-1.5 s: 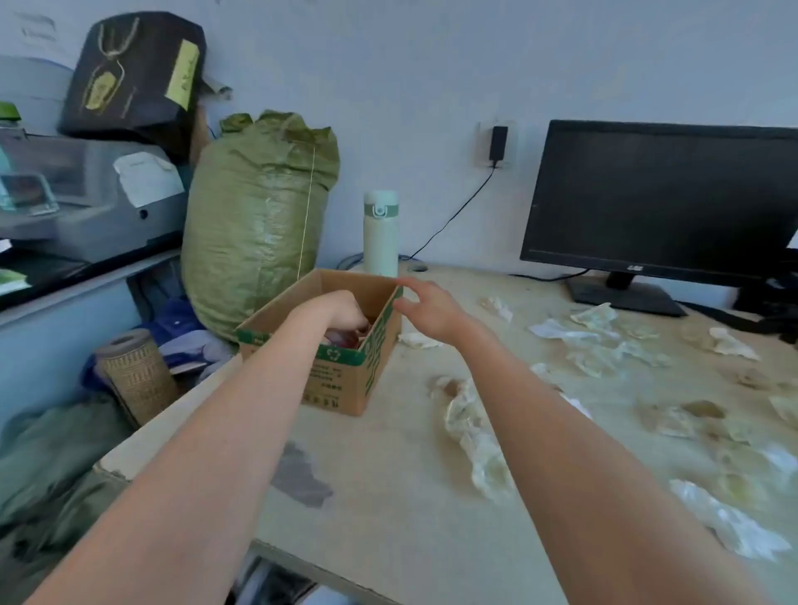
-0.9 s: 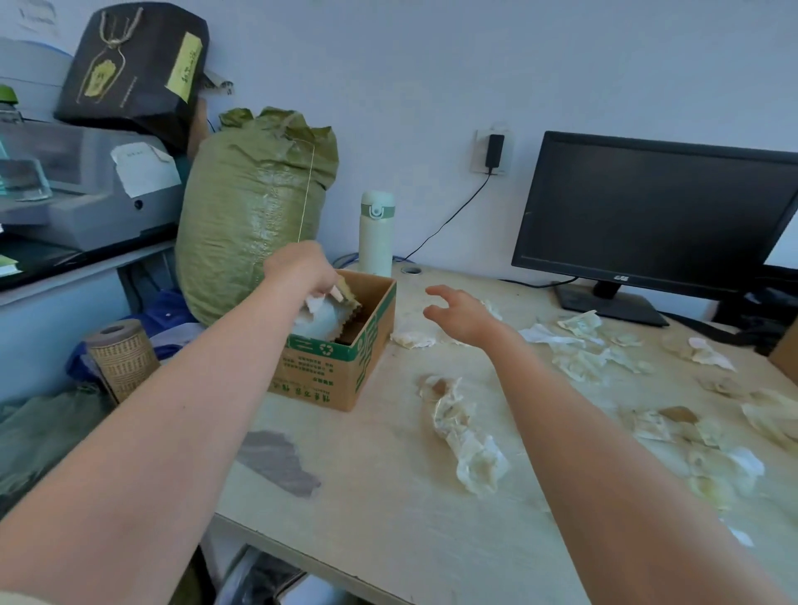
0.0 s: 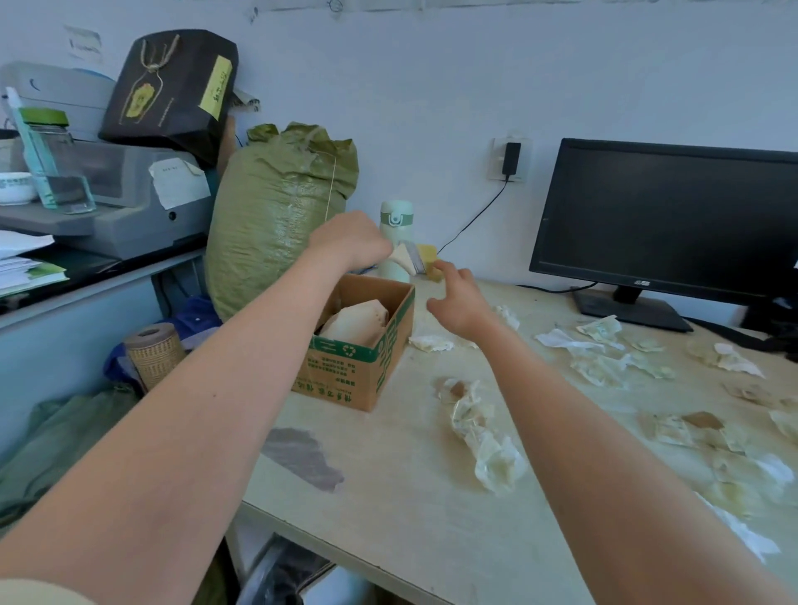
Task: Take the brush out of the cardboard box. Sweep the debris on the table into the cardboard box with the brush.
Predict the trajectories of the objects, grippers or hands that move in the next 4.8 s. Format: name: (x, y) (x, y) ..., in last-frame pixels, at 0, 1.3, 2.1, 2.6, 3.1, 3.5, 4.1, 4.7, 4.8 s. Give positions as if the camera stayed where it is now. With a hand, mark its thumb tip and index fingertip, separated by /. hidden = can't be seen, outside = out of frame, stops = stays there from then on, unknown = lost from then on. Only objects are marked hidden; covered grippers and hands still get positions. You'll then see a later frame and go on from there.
small paint brush with yellow bristles: (411, 258) (502, 337) (461, 340) (494, 343) (587, 332) (775, 365) outside hidden hidden
bunch of off-white tissue scraps: (431, 343) (431, 343) (496, 365) (512, 350) (607, 335) outside outside hidden hidden
left hand: (379, 248)/(368, 255) (479, 314)/(480, 316) (441, 313)/(443, 320) (471, 335)/(465, 342) (560, 327)/(553, 335) (741, 355)/(727, 366) outside unknown
right hand: (432, 301)/(434, 264) (563, 400)/(556, 376) (541, 393)/(514, 345) (511, 368)/(511, 330) (607, 362)/(610, 315) outside outside unknown

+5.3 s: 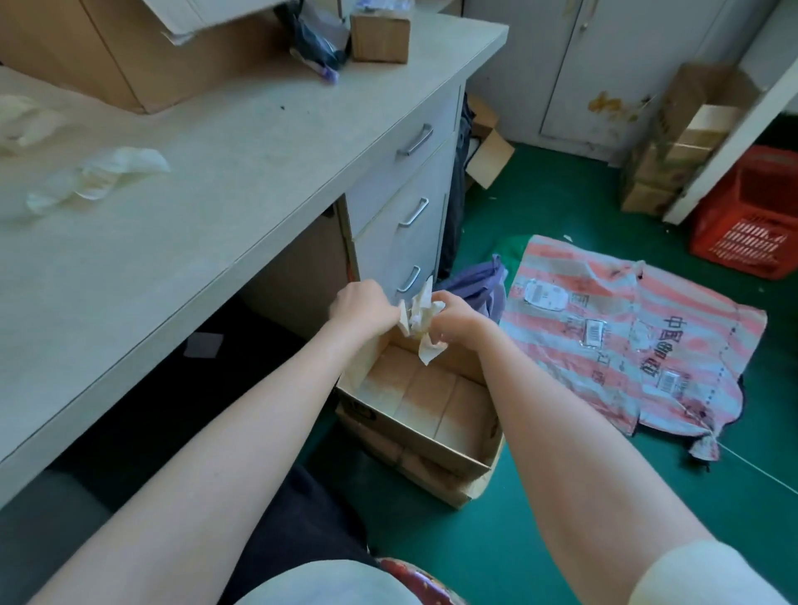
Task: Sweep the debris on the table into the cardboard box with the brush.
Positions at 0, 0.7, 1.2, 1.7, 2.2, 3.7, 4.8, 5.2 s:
small paint brush with yellow bristles: (403, 317) (382, 292) (313, 149) outside outside (29, 127) (28, 174) (170, 138)
bunch of off-white tissue scraps: (425, 319) (419, 394) stops
long translucent yellowish scrap: (100, 177) (100, 177) (100, 177) (100, 177) (100, 177) (141, 188) (168, 172) (264, 134)
left hand: (390, 306)/(371, 315) (361, 278)/(353, 280) (265, 123)/(277, 137) outside outside outside outside (131, 138)/(136, 159)
right hand: (437, 338)/(427, 306) (444, 297)/(424, 281) (405, 139)/(379, 123) (149, 132)/(122, 118) (93, 187)/(78, 149) (146, 173)/(118, 102) (153, 194)/(118, 120) (260, 164)/(220, 96)

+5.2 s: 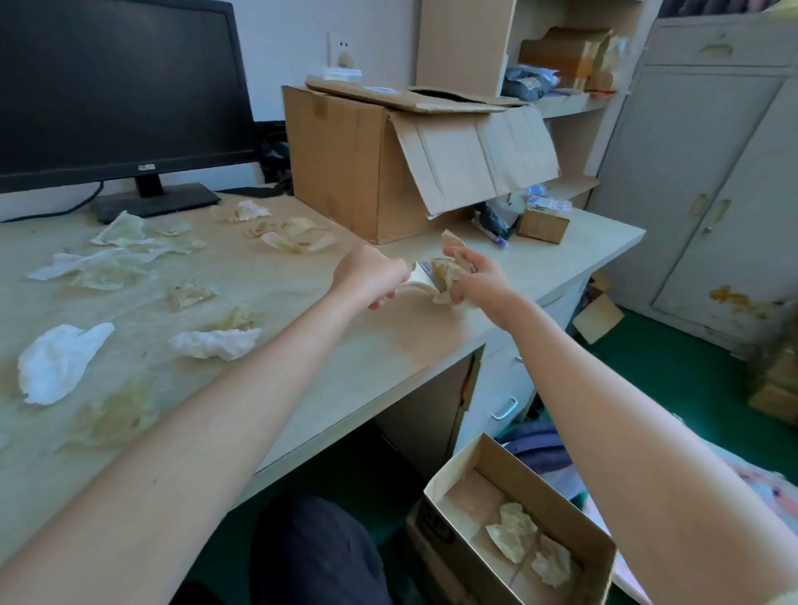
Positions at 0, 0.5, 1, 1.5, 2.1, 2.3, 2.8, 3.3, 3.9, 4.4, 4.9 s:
small paint brush with yellow bristles: (420, 277) (538, 312) (533, 404) (497, 470) (494, 450) (508, 423) (526, 329) (381, 238) (163, 253) (151, 243) (184, 297)
long translucent yellowish scrap: (448, 274) (552, 311) (540, 409) (503, 482) (475, 499) stops
small crumpled white tissue with yellowish scraps: (217, 342) (217, 342) (217, 342) (217, 342) (217, 342) (217, 342) (217, 342) (217, 342) (217, 342) (217, 342) (242, 299)
left hand: (400, 272)/(397, 284) (520, 305)/(517, 322) (519, 393)/(514, 405) (486, 460)/(475, 463) (483, 439)/(464, 443) (498, 417)/(479, 429) (509, 327)/(500, 349) (348, 243)/(343, 256) (136, 259)/(133, 271) (87, 235)/(74, 238) (134, 289)/(125, 295)
right hand: (456, 299)/(441, 252) (569, 339)/(555, 289) (556, 428)/(544, 387) (521, 488)/(527, 460) (523, 477)/(526, 449) (537, 443)/(535, 420) (551, 328)/(546, 310) (458, 258)/(450, 243) (242, 311)/(239, 276) (222, 309)/(232, 273) (250, 319)/(248, 275)

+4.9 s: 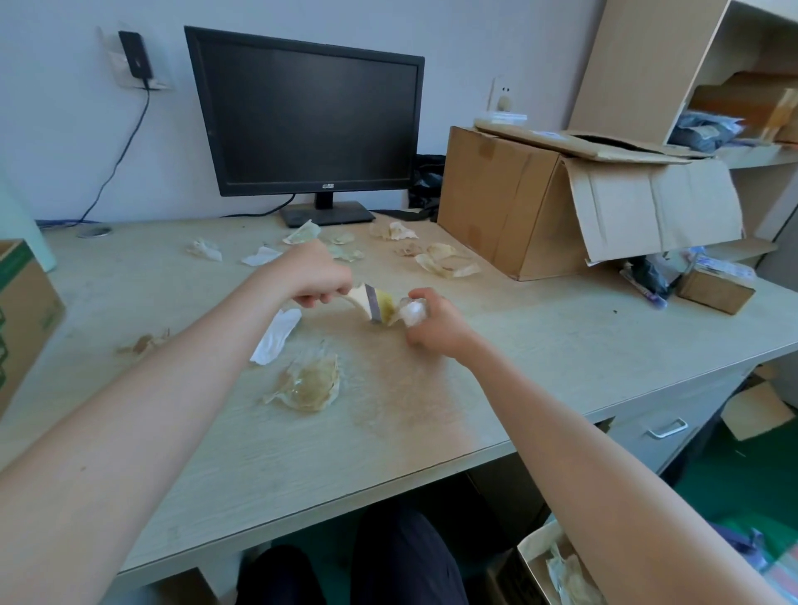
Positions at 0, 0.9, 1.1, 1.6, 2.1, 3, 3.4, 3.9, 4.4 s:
small paint brush with yellow bristles: (370, 302) (561, 315) (627, 342) (736, 447) (686, 531) (683, 509) (702, 393) (514, 299) (303, 276)
small crumpled white tissue with yellowish scraps: (410, 312) (590, 313) (659, 337) (765, 448) (693, 528) outside outside outside hidden
left hand: (337, 288)/(332, 292) (532, 307)/(530, 311) (595, 332)/(595, 340) (714, 430)/(702, 439) (667, 506)/(651, 506) (665, 473)/(646, 476) (669, 362)/(656, 375) (482, 279)/(477, 289) (262, 265)/(260, 280)
right hand: (409, 331)/(410, 291) (573, 339)/(572, 298) (638, 363)/(633, 321) (745, 478)/(737, 428) (690, 558)/(694, 520) (703, 526)/(688, 505) (787, 437)/(745, 406) (599, 331)/(571, 307) (386, 331)/(373, 303)

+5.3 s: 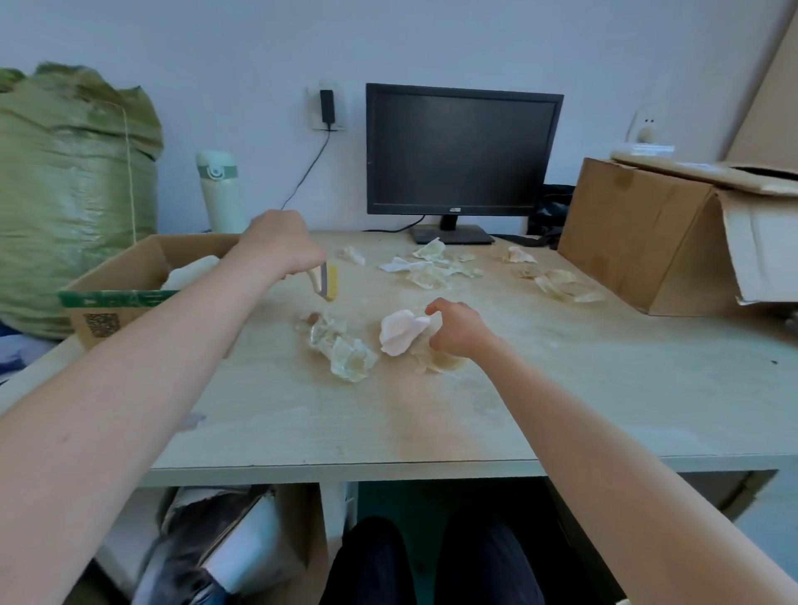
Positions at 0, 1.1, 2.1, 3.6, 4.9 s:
small paint brush with yellow bristles: (323, 279) (375, 252) (427, 289) (543, 314) outside
large crumpled white tissue with yellowish scraps: (407, 331) (405, 321) (438, 319) (558, 324) outside
left hand: (299, 254)/(298, 263) (355, 255)/(348, 259) (401, 282)/(401, 285) (510, 309)/(507, 317) outside
right hand: (438, 337)/(428, 308) (456, 326)/(472, 301) (455, 297)/(446, 306) (563, 321)/(567, 303) outside

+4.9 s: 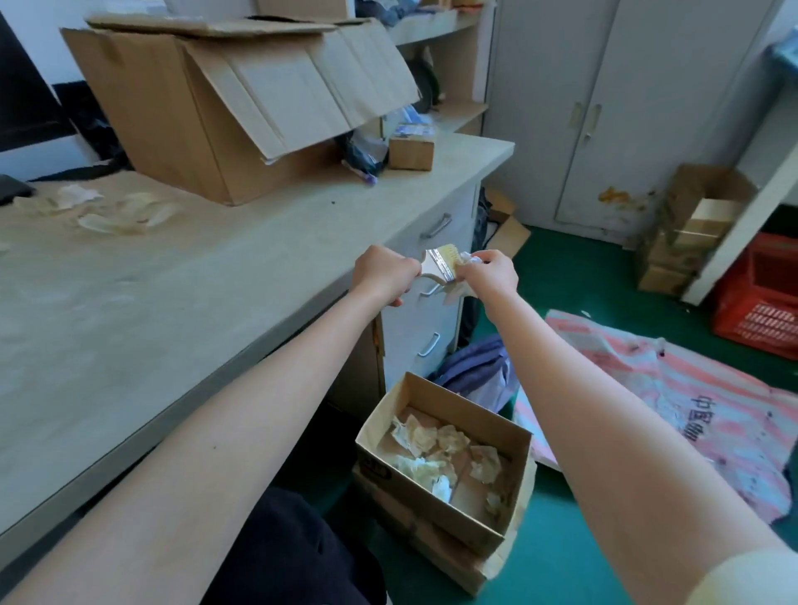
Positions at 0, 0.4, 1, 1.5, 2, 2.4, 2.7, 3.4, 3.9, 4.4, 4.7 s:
small paint brush with yellow bristles: (438, 264) (437, 322) (406, 359) (406, 330) (282, 225) (85, 237) outside outside outside outside outside
large crumpled white tissue with yellowish scraps: (464, 271) (456, 336) (434, 462) (434, 462) (434, 462) (434, 462) hidden hidden hidden hidden hidden
left hand: (413, 264)/(417, 277) (414, 320)/(414, 332) (383, 354)/(379, 364) (378, 319)/(378, 340) (237, 224)/(249, 239) (13, 243)/(5, 265) outside outside outside outside outside
right hand: (462, 271)/(466, 257) (450, 331)/(455, 323) (434, 383)/(450, 374) (434, 308)/(443, 296) (386, 210)/(380, 194) (208, 226)/(187, 217) (37, 277)/(4, 274) outside outside outside outside

